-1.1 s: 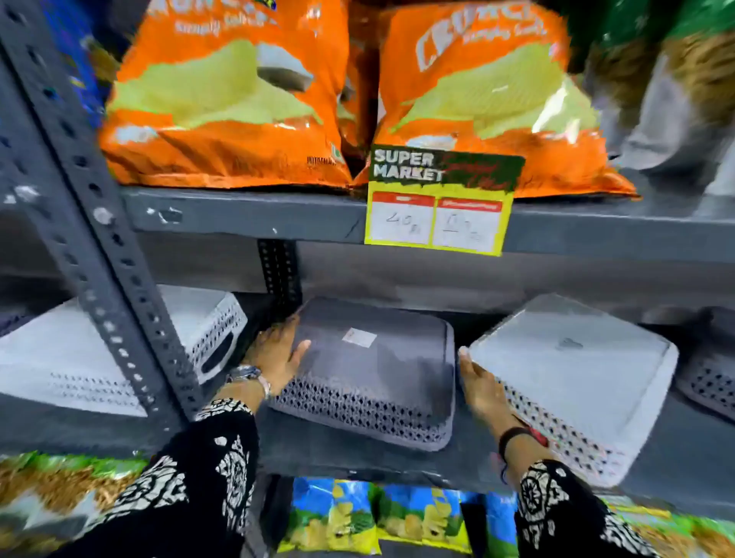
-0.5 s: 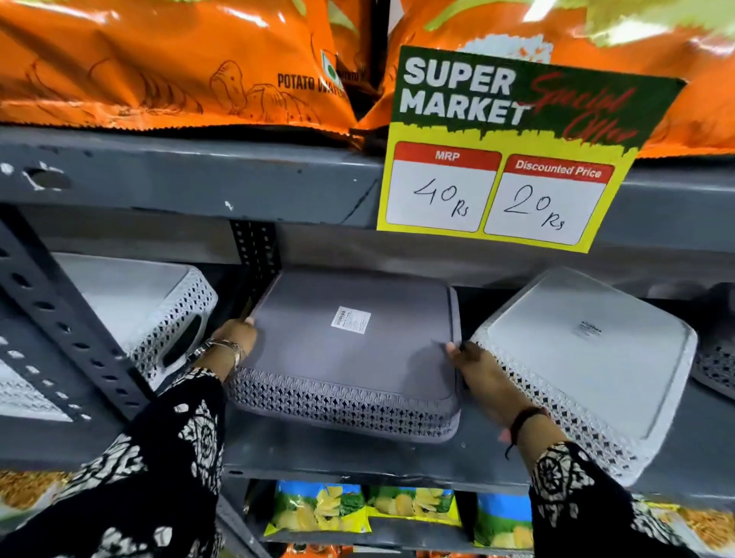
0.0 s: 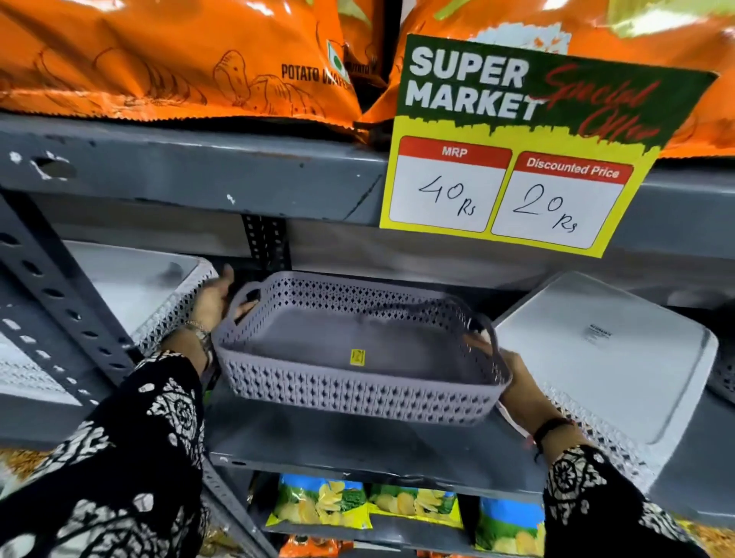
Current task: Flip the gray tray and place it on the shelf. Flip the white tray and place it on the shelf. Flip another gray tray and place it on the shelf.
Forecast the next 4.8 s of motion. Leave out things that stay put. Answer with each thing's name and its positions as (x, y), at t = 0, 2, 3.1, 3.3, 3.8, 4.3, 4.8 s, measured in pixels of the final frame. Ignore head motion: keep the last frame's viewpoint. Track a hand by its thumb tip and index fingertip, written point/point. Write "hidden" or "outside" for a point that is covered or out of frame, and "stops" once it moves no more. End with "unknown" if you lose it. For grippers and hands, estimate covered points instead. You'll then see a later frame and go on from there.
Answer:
gray perforated plastic tray: (359, 349) (427, 374) stops
white perforated plastic tray: (606, 368) (574, 362) (569, 393) (564, 395) (516, 376) stops
gray perforated plastic tray: (724, 362) (724, 362) (724, 362) (724, 362) (724, 362) (695, 399) outside
left hand: (253, 286)/(268, 275) (510, 340)/(501, 354) (514, 327)/(511, 347) (517, 332)/(489, 337) outside/(718, 303) outside/(711, 331) outside
right hand: (470, 356)/(458, 344) (689, 283)/(665, 294) outside/(723, 359) outside/(719, 362) outside outside outside

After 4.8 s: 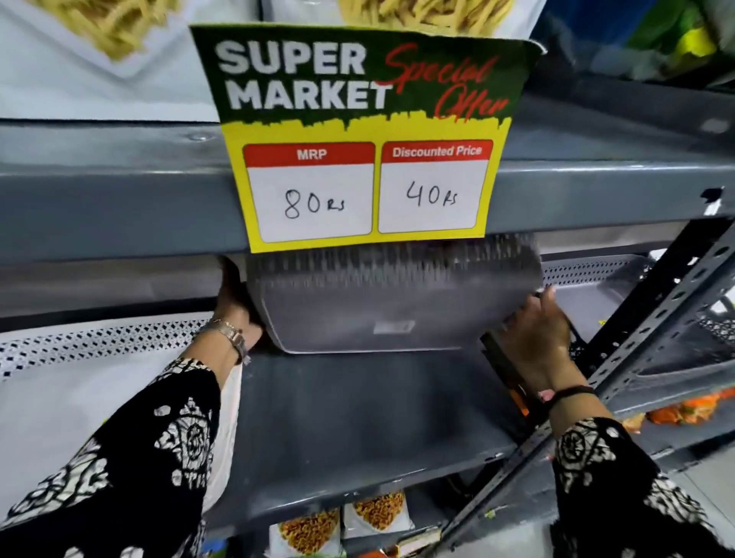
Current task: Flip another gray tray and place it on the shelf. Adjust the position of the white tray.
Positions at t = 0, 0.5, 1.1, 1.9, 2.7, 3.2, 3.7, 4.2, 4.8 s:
white perforated plastic tray: (86, 403) (86, 403) (95, 429) (178, 416) (178, 384) (172, 386) (166, 409) (173, 410) (174, 409)
gray perforated plastic tray: (393, 297) (387, 374) (425, 361) (425, 361) (389, 343) (376, 346) (352, 373) (307, 383) (307, 383)
left hand: (242, 256)/(295, 272) (265, 360)/(260, 350) (126, 340)/(130, 316) outside outside outside outside outside outside
right hand: (537, 284)/(494, 280) (487, 346)/(490, 346) (327, 334)/(339, 318) (229, 382)/(235, 362) (235, 346)/(238, 324) (232, 354)/(237, 326) (228, 381)/(232, 352) stops

